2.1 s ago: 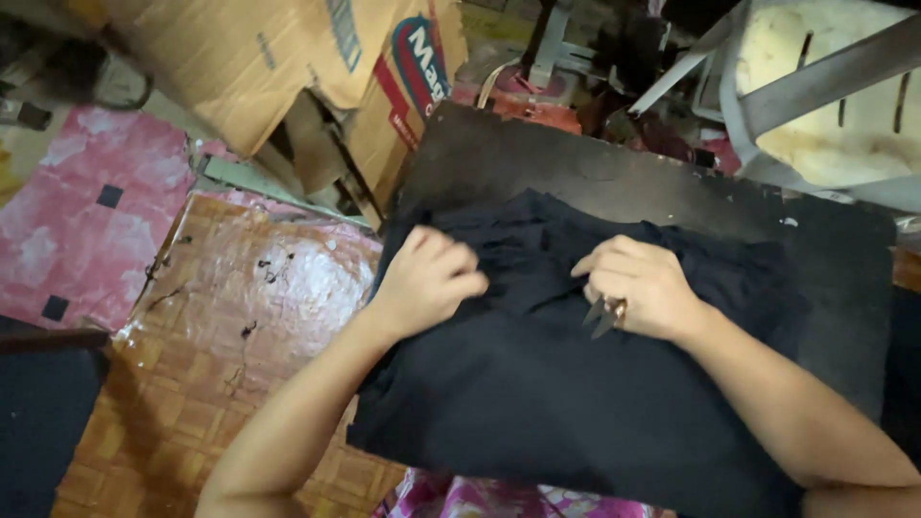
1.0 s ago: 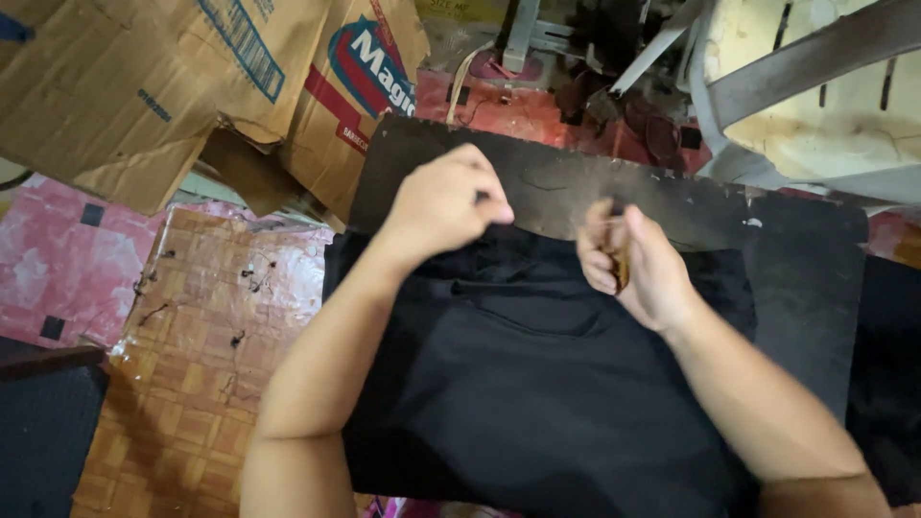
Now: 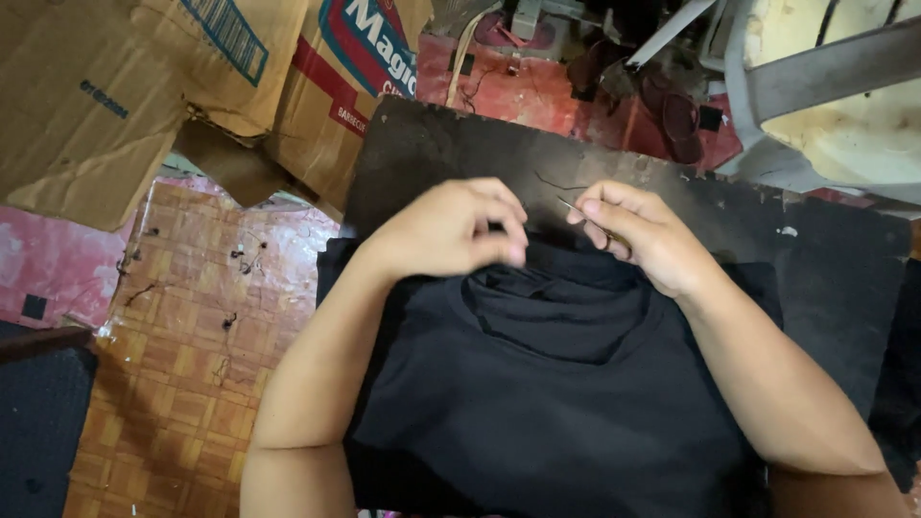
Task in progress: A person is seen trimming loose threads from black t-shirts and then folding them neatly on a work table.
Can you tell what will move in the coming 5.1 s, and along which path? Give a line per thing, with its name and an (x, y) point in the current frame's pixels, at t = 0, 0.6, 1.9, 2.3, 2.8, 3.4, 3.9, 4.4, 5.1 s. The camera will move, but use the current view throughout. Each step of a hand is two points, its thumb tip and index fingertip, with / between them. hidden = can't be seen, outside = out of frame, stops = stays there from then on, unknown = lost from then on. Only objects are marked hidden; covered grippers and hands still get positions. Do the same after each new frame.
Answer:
thread snips: (576, 210) (541, 262) (569, 211) (560, 214) (534, 241) (512, 253) (527, 228) (570, 169) (561, 205)
left hand: (525, 257)/(517, 246) (533, 230)/(518, 237) (499, 169)/(491, 173) (499, 227)/(491, 219) (513, 189)/(499, 198) (513, 175)/(500, 194) (499, 154)/(495, 169) (512, 210)/(505, 203) (518, 217)/(509, 214)
right hand: (588, 202)/(578, 221) (542, 259)/(545, 262) (577, 202)/(569, 223) (566, 207)/(564, 226) (532, 239)/(531, 243) (508, 243)/(511, 250) (522, 221)/(523, 234) (573, 168)/(570, 178) (561, 211)/(562, 214)

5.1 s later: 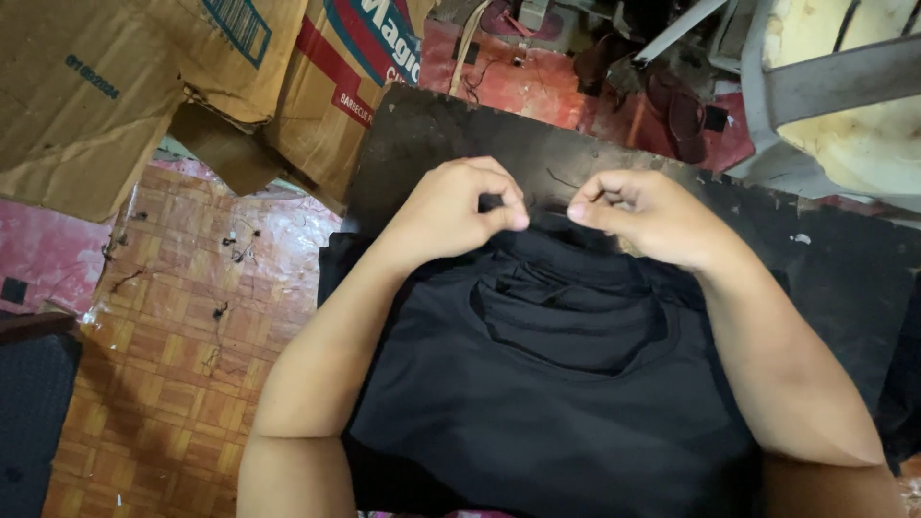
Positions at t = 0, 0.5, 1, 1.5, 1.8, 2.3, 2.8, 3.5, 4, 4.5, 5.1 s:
thread snips: (573, 211) (567, 218) (542, 243) (539, 228) (602, 175) (731, 152) (842, 259) (886, 400) (889, 407) (783, 338) (823, 310)
left hand: (528, 222)/(518, 218) (516, 215)/(507, 213) (529, 191)/(516, 205) (516, 160)/(515, 163) (518, 251)/(529, 232) (513, 213)/(514, 216) (576, 230)/(577, 218) (814, 306)/(789, 295) (858, 309)/(842, 318) (871, 300)/(858, 309) (859, 284)/(857, 276)
right hand: (572, 217)/(573, 221) (567, 214)/(568, 220) (542, 242)/(545, 243) (532, 227)/(530, 231) (602, 155)/(589, 178) (675, 157)/(736, 178) (797, 248)/(821, 259) (837, 377)/(853, 407) (846, 386)/(868, 421) (790, 342)/(776, 361) (779, 305)/(776, 301)

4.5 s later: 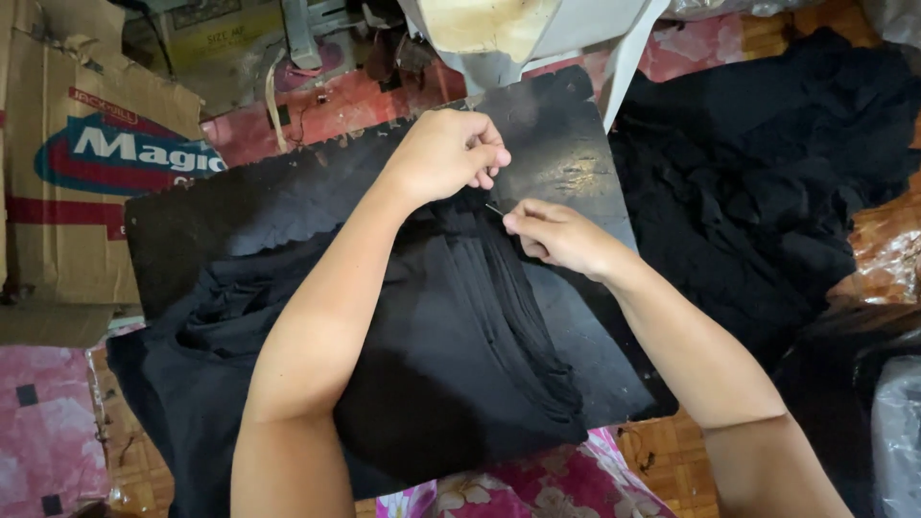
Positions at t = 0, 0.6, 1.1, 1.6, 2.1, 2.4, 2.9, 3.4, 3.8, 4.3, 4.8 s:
thread snips: (505, 216) (514, 177) (550, 153) (534, 164) (488, 215) (482, 219) (548, 177) (554, 148) (558, 151) (553, 142) (558, 155)
left hand: (499, 155)/(499, 167) (477, 150)/(475, 143) (459, 216)/(461, 199) (475, 193)/(464, 204) (481, 190)/(475, 191) (480, 188)/(479, 184) (410, 127)/(365, 58) (457, 178)/(454, 178) (495, 247)/(486, 224) (455, 246)/(453, 234) (411, 289)/(400, 298)
right hand: (509, 217)/(515, 237) (474, 194)/(480, 190) (510, 166)/(514, 176) (503, 170)/(502, 175) (495, 219)/(504, 237) (490, 220)/(495, 238) (534, 157)/(536, 180) (542, 153)/(537, 163) (538, 153)/(536, 161) (535, 150)/(534, 156) (535, 163)/(539, 171)

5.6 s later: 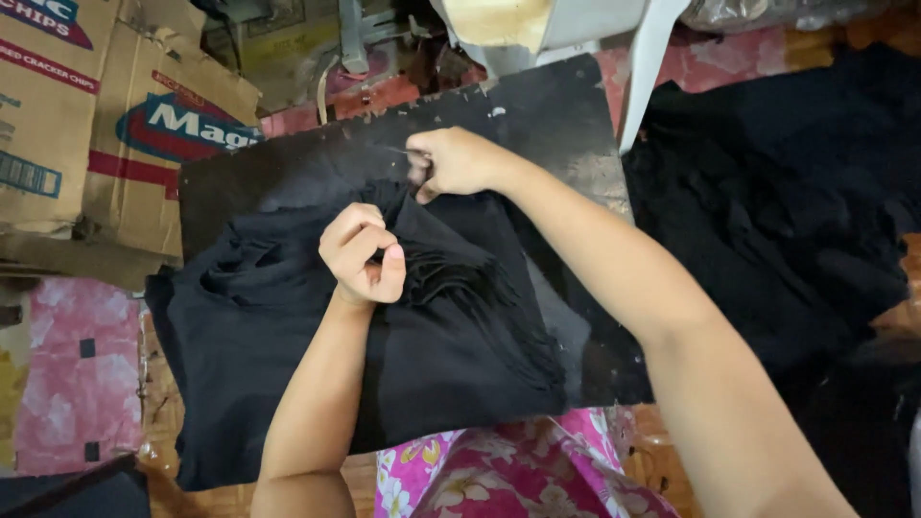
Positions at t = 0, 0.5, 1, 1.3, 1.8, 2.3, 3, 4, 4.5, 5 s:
thread snips: (414, 157) (687, 109) (694, 272) (571, 335) (610, 288) (552, 339) (547, 318) (652, 379) (584, 403) (573, 373)
stack of black t-shirts: (368, 328) (352, 313) stops
left hand: (400, 244)/(391, 253) (425, 210)/(439, 200) (482, 344)/(478, 330) (487, 341)/(466, 338) (511, 327)/(513, 311) (528, 322)/(510, 322) (547, 313)/(526, 307) (501, 413)/(508, 395) (569, 382)/(548, 376) (584, 379)/(569, 371)
right hand: (415, 203)/(426, 170) (693, 118)/(684, 86) (653, 262)/(667, 265) (533, 343)/(536, 310) (578, 288)/(583, 294) (554, 346)/(566, 357) (549, 319)/(553, 340) (582, 387)/(635, 396) (592, 393)/(577, 403) (575, 374)/(574, 392)

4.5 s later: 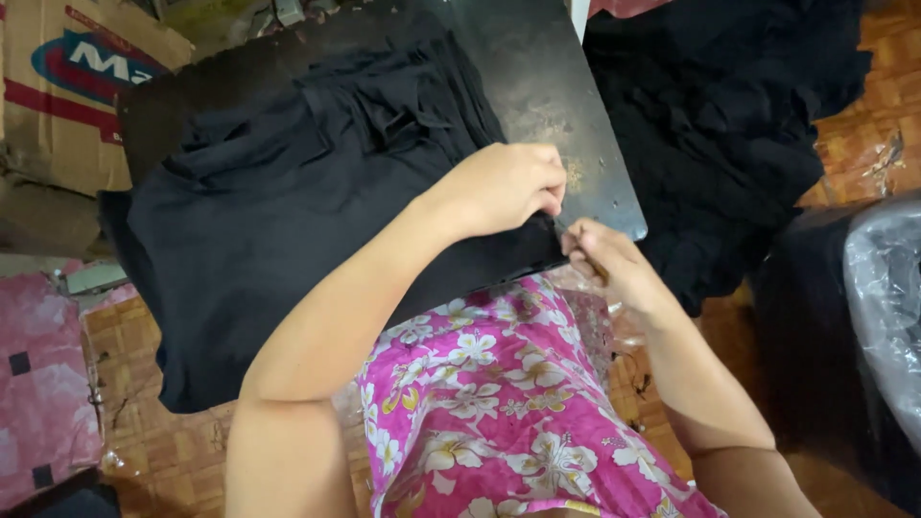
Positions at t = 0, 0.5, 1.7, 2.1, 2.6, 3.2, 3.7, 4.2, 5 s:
thread snips: (576, 245) (561, 222) (553, 185) (480, 344) (424, 336) (421, 145) (463, 46) (480, 38) (513, 58)
stack of black t-shirts: (328, 216) (328, 216) (346, 208) (320, 222) (314, 220) (320, 208) (319, 197) stops
left hand: (562, 205)/(542, 206) (575, 201)/(560, 198) (280, 246)/(223, 204) (279, 131)/(278, 72) (387, 143)/(320, 60) (324, 188)/(326, 128) (383, 161)/(361, 134) (386, 6)/(394, 18) (416, 77)/(409, 39)
right hand: (582, 229)/(568, 250) (563, 222)/(564, 240) (507, 213)/(533, 197) (463, 378)/(487, 359) (399, 341)/(412, 319) (396, 178)/(426, 150) (430, 56)/(455, 69) (465, 34)/(466, 58) (504, 26)/(494, 44)

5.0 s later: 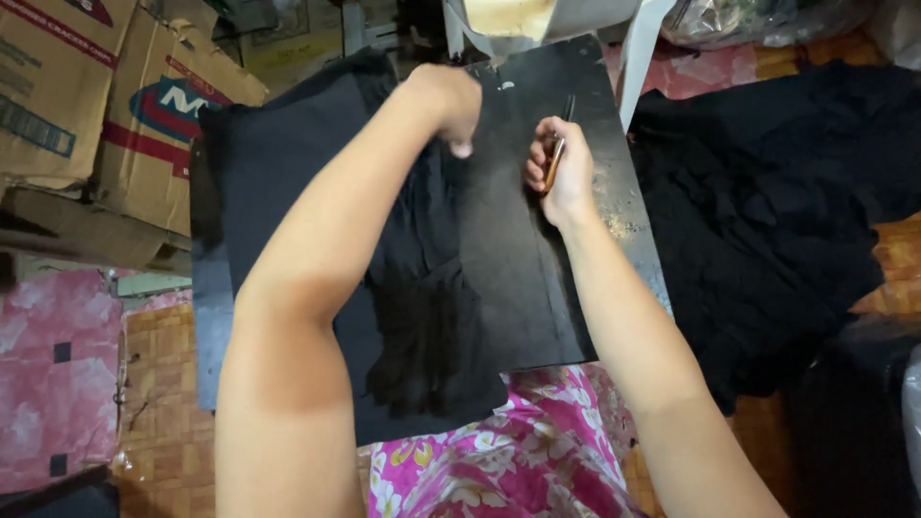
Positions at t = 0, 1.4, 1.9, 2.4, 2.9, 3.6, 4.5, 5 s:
thread snips: (557, 150) (488, 195) (478, 196) (470, 186) (469, 183) (478, 194) (472, 190) (466, 185)
left hand: (462, 154)/(461, 117) (478, 153)/(475, 153) (477, 153)/(472, 151) (482, 149)/(476, 147) (490, 132)/(486, 138) (456, 147)/(458, 150) (469, 143)/(460, 149) (470, 146)/(462, 150)
right hand: (552, 121)/(541, 134) (475, 170)/(470, 195) (469, 177)/(463, 200) (467, 166)/(463, 190) (464, 162)/(463, 185) (472, 176)/(469, 196) (465, 168)/(463, 190) (462, 167)/(459, 187)

